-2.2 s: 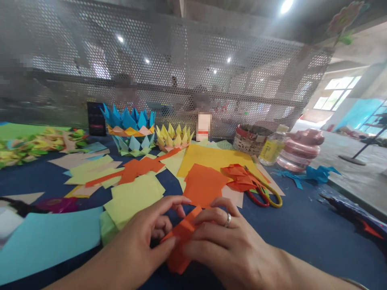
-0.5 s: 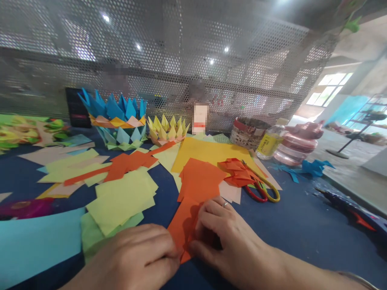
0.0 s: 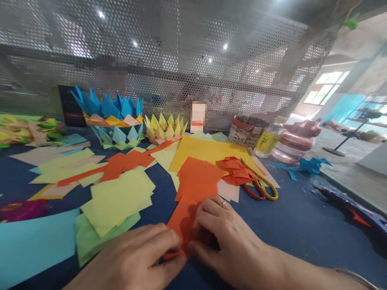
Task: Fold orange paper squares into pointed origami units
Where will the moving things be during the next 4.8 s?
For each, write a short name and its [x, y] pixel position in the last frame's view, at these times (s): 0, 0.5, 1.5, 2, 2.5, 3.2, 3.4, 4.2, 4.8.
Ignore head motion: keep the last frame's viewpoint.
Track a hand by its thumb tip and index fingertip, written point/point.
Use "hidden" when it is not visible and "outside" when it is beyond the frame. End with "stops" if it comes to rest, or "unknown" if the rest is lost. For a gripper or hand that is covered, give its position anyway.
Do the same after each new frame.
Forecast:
orange origami paper: [183, 229] [184, 230] [184, 233] [182, 243] stops
right hand: [191, 242]/[204, 244] [203, 233]/[197, 235] [208, 239]/[192, 245] [186, 259]/[189, 265] [184, 266]/[190, 251] [187, 252]/[198, 252] stops

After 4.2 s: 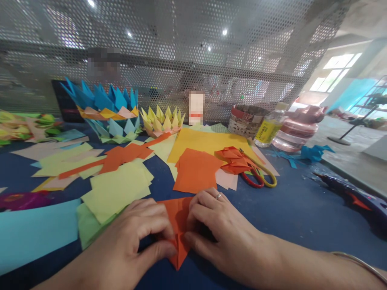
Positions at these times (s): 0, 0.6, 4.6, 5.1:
right hand: [186, 237]/[196, 237] [186, 236]/[197, 237] [205, 199]/[185, 199] [197, 217]/[190, 231]

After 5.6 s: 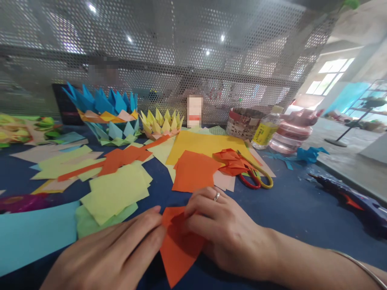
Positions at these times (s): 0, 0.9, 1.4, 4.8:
right hand: [196, 222]/[184, 235] [193, 266]/[188, 263] [202, 249]/[195, 269] [189, 237]/[187, 231]

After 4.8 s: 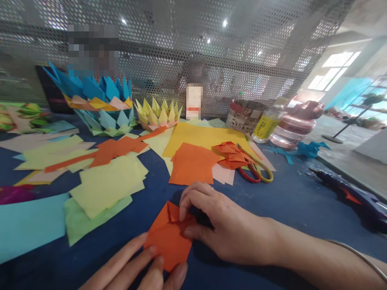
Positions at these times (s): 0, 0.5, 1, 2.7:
orange origami paper: [170, 237] [170, 237] [175, 239] [171, 218]
right hand: [186, 231]/[184, 225] [194, 218]/[184, 227] [198, 218]/[187, 223] [186, 232]/[179, 248]

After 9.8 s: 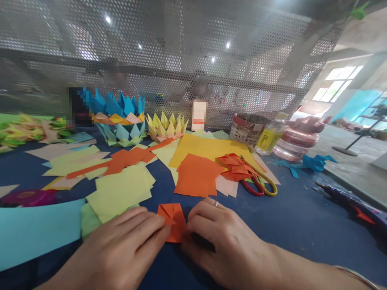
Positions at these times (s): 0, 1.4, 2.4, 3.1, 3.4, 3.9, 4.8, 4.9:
left hand: [147, 240]/[173, 232] [172, 215]/[170, 215] [167, 237]/[187, 229] [162, 236]/[185, 229] [147, 254]/[183, 231] [144, 248]/[181, 231] [153, 204]/[167, 201] [161, 199]/[172, 194]
right hand: [183, 239]/[186, 249] [187, 233]/[192, 239] [191, 240]/[194, 235] [186, 238]/[194, 231] [186, 236]/[194, 229] [189, 237]/[195, 229] stops

